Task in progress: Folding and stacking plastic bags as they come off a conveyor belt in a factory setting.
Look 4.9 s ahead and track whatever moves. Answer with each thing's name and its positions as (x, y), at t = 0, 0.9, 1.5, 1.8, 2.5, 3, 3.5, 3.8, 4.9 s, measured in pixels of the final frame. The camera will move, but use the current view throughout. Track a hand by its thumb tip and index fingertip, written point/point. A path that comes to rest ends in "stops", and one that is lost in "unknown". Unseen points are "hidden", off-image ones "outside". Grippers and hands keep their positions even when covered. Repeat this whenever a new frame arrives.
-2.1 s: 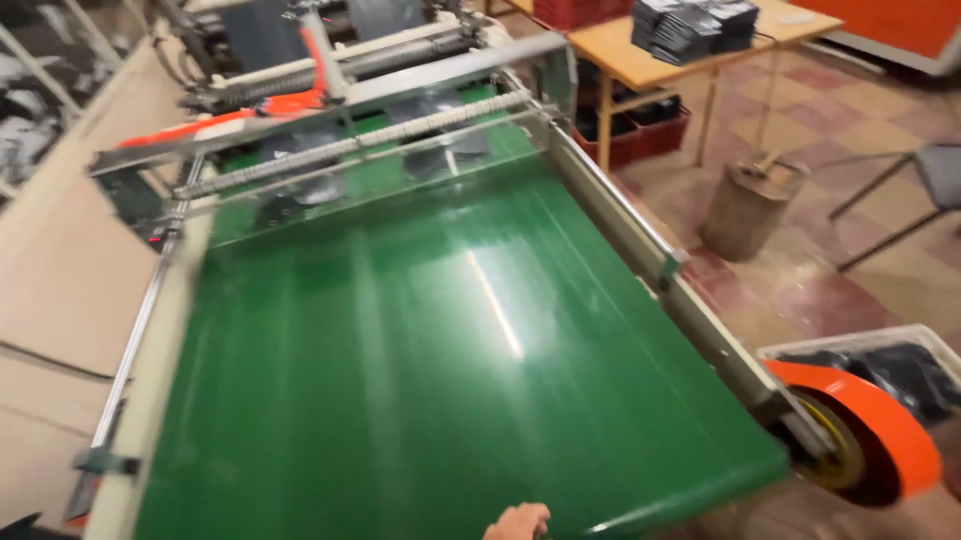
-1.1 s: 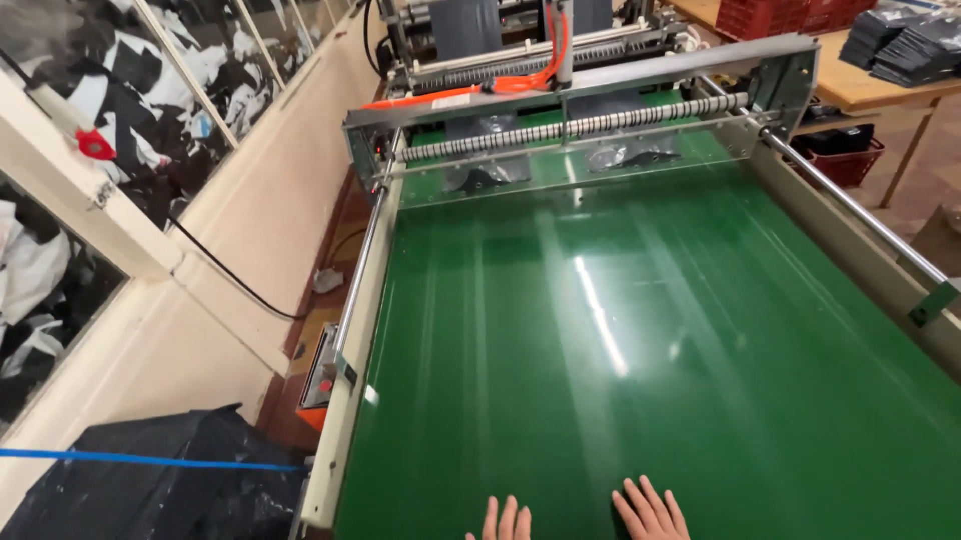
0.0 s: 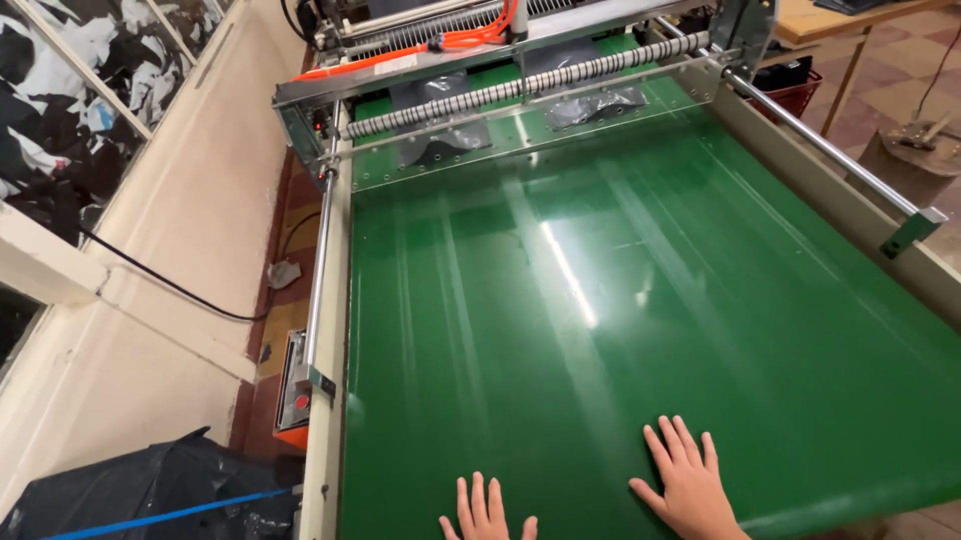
dark gray plastic bag bundle: (586, 87) (586, 87) (586, 87) (586, 87) (746, 272) (760, 341) (770, 328) (751, 285) (719, 287)
left hand: (536, 516)/(493, 481) (532, 511)/(497, 482) (665, 522)/(639, 474) (725, 520)/(703, 472) (854, 405)/(822, 346) (911, 534)/(892, 452) (889, 462)/(861, 411) (649, 278)/(704, 319) (649, 258)/(673, 274)
right hand: (631, 483)/(648, 429) (638, 488)/(648, 435) (711, 516)/(722, 451) (762, 529)/(781, 454) outside/(854, 464) (920, 497)/(916, 448) (933, 460)/(917, 457) (832, 300)/(814, 290) (726, 234)/(721, 220)

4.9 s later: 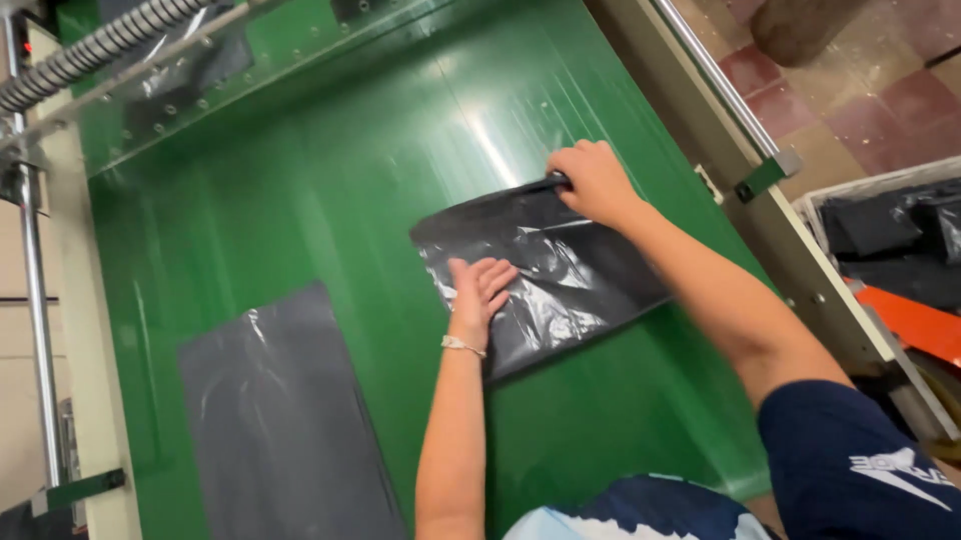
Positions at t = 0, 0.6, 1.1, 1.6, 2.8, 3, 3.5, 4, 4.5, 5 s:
dark gray plastic bag bundle: (544, 278) (546, 303) (540, 304) (586, 322) (611, 274) stops
dark gray plastic bag bundle: (285, 423) (285, 423) (285, 423) (285, 423) (263, 520) (276, 501) (273, 484) (299, 368) (306, 358) (293, 404)
left hand: (452, 259)/(496, 258) (491, 317)/(464, 294) (511, 382)/(487, 337) (572, 346)/(572, 352) outside outside outside/(306, 535) (203, 410)/(214, 413) (204, 408)/(174, 407) (158, 415)/(219, 394)
right hand: (559, 190)/(551, 173) (596, 314)/(583, 288) (584, 259)/(600, 211) (577, 392)/(565, 378) outside outside outside (298, 304)/(308, 297) (320, 288)/(326, 256) (342, 393)/(316, 390)

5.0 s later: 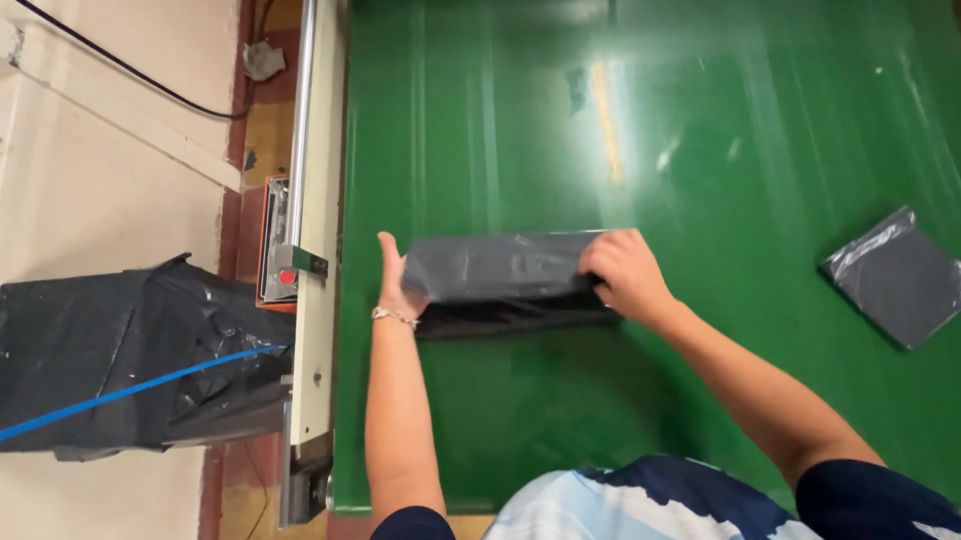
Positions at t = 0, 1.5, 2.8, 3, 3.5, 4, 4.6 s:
dark gray plastic bag bundle: (896, 278) (896, 278) (896, 278) (905, 273) (861, 282) outside outside
dark gray plastic bag bundle: (510, 280) (553, 354) (882, 291) (898, 270) (871, 279) outside outside
left hand: (384, 237)/(437, 242) (536, 353)/(532, 358) (895, 268)/(860, 257) (923, 240)/(890, 231) (859, 251)/(838, 235) outside outside
right hand: (596, 284)/(585, 270) (541, 417)/(529, 405) (957, 340)/outside outside (953, 317)/outside outside outside

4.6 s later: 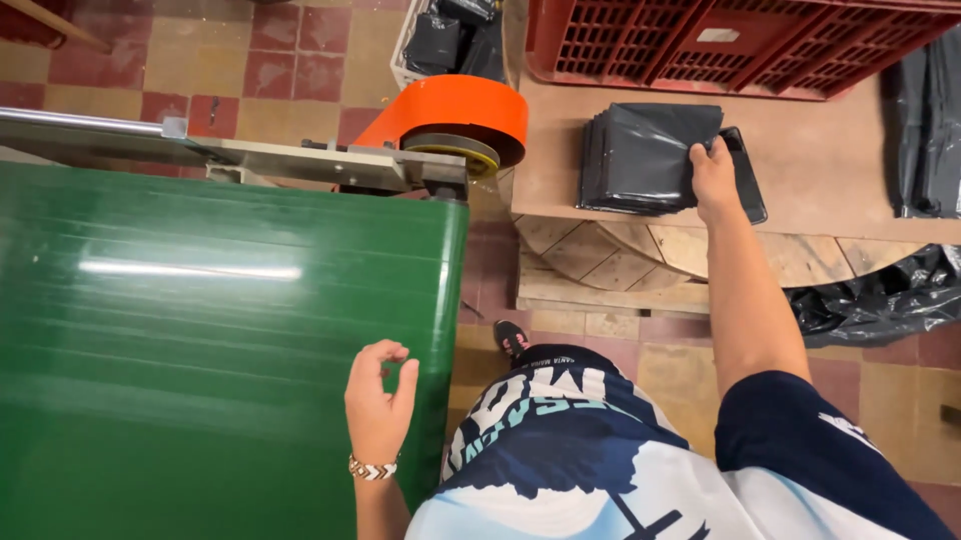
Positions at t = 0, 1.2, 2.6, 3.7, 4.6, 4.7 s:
dark gray plastic bag bundle: (661, 153) (622, 158) hidden hidden hidden hidden
dark gray plastic bag bundle: (661, 148) (616, 161) hidden hidden hidden hidden
left hand: (408, 363)/(403, 351) (392, 446)/(386, 437) outside outside outside (413, 537)/(373, 535)
right hand: (696, 144)/(690, 134) (599, 147)/(617, 95) (328, 492)/(300, 455) (339, 495)/(314, 466) (426, 496)/(358, 469) (434, 480)/(364, 460)

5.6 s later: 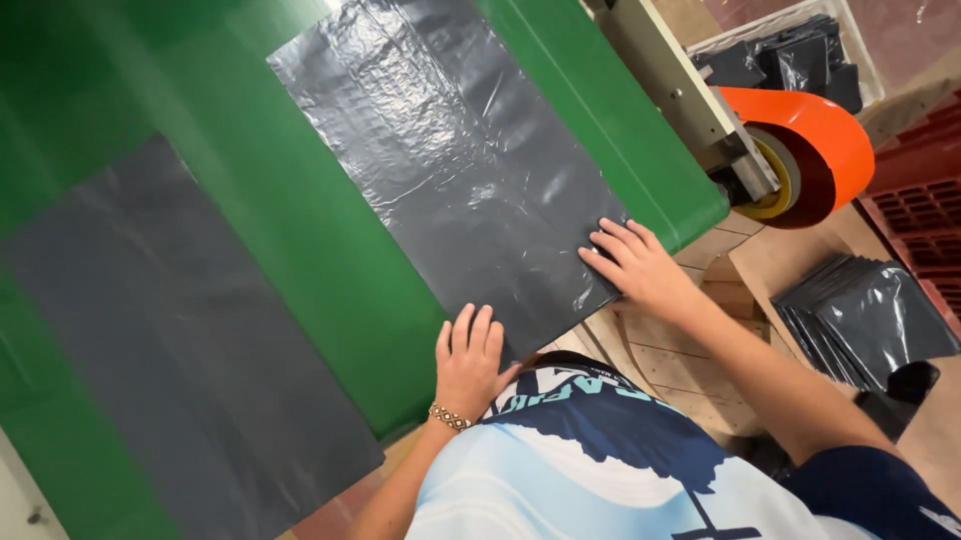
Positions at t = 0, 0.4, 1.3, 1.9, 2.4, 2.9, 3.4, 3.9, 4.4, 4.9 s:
dark gray plastic bag bundle: (451, 165) (452, 163) (447, 176) (447, 180) (467, 167) (455, 167) (452, 187) (457, 190) (463, 186) (508, 198)
left hand: (525, 358)/(497, 324) (505, 342)/(499, 337) (328, 142)/(318, 147) (331, 158)/(392, 151) (283, 195)/(363, 170) (365, 143)/(444, 137) (365, 210)/(347, 196) (460, 198)/(438, 160) (411, 262)/(402, 271) (463, 184)/(457, 189)
right hand: (609, 303)/(586, 253) (618, 272)/(601, 247) (448, 70)/(446, 45) (454, 76)/(455, 61) (463, 53)/(463, 32) (462, 69)/(460, 57) (541, 189)/(531, 182) (424, 208)/(422, 150) (450, 261)/(424, 209) (534, 212)/(519, 210)

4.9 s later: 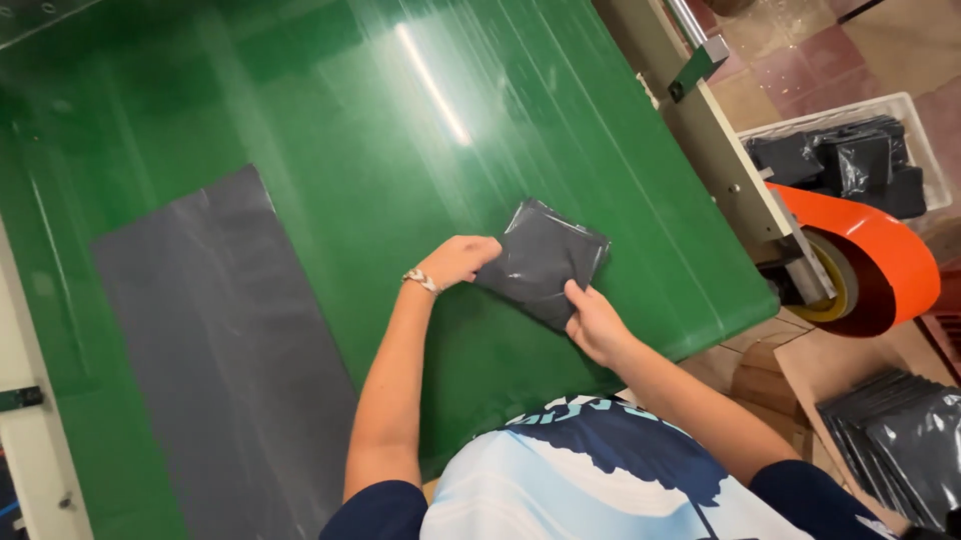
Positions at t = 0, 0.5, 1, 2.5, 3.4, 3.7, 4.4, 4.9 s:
dark gray plastic bag bundle: (228, 360) (228, 360) (237, 369) (252, 285) (249, 319) (278, 374) (310, 312) (408, 297)
left hand: (502, 247)/(496, 248) (501, 269)/(470, 267) (292, 534)/(264, 509) (56, 291)/(155, 275) (192, 399)/(187, 408) (223, 371)/(246, 385) (250, 320)/(234, 317) (346, 335)/(344, 321)
right hand: (566, 280)/(552, 274) (589, 306)/(600, 291) (390, 508)/(329, 502) (224, 232)/(217, 221) (246, 398)/(184, 372) (247, 451)/(233, 439) (293, 342)/(295, 337) (435, 331)/(454, 287)

